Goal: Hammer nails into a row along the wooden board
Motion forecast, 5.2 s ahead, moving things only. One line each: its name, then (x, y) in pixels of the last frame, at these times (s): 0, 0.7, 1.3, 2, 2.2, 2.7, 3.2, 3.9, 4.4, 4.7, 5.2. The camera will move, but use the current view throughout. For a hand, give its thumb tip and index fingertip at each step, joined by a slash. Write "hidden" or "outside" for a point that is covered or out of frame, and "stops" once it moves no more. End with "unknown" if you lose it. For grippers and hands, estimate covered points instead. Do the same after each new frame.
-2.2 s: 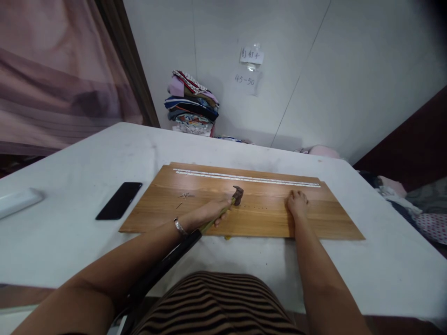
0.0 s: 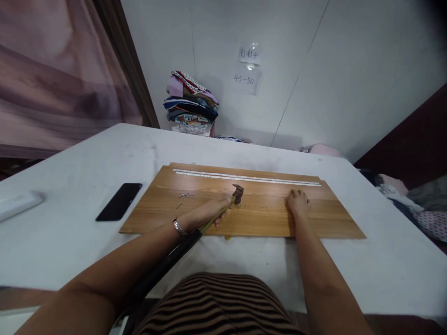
claw hammer with yellow and black handle: (198, 235) (198, 236) (198, 235) (198, 237) (198, 231) (244, 202) (275, 226) (272, 249) stops
left hand: (234, 198)/(232, 210) (235, 197)/(232, 211) (235, 198)/(233, 209) (234, 198)/(231, 210) (234, 193)/(233, 205) (248, 161)/(250, 168) (240, 186)/(240, 191) (225, 196)/(225, 190) stops
right hand: (292, 195)/(289, 192) (293, 195)/(289, 193) (293, 194)/(290, 192) (293, 195)/(289, 192) (292, 195)/(288, 191) (263, 183)/(258, 183) (260, 197)/(260, 197) (254, 221)/(258, 225) (247, 224)/(253, 227) (247, 224)/(253, 227) (249, 221)/(257, 225)

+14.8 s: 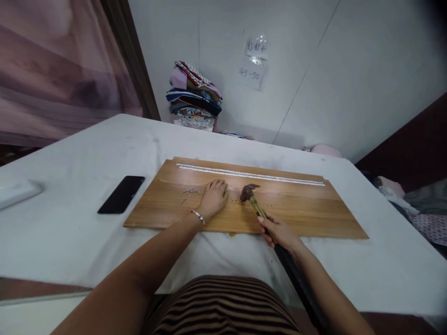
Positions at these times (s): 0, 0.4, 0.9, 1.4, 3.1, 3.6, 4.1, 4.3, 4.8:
claw hammer with yellow and black handle: (275, 245) (275, 245) (275, 245) (276, 245) (277, 245) (276, 245) (276, 245) (276, 245) (285, 241)
small metal nail: hidden hidden hidden hidden hidden hidden hidden (182, 194) (216, 200)
right hand: (255, 217)/(260, 221) (255, 218)/(259, 222) (256, 219)/(261, 224) (254, 218)/(261, 224) (255, 218)/(260, 222) (256, 217)/(260, 221) (255, 218)/(260, 221) (255, 218)/(258, 220) (271, 213)/(271, 215)

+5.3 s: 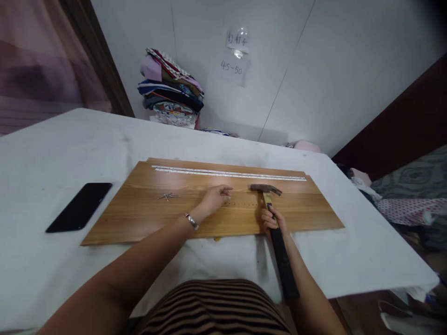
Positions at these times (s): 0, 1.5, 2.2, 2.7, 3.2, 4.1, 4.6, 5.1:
claw hammer with yellow and black handle: (277, 235) (271, 238) (262, 248) stops
small metal nail: (230, 194) (231, 198) (227, 203) stops
left hand: (229, 198)/(232, 191) (229, 204)/(234, 197) (208, 210)/(212, 207) stops
right hand: (269, 205)/(261, 205) (258, 214)/(258, 215) (244, 220)/(247, 225) (242, 220)/(247, 224) stops

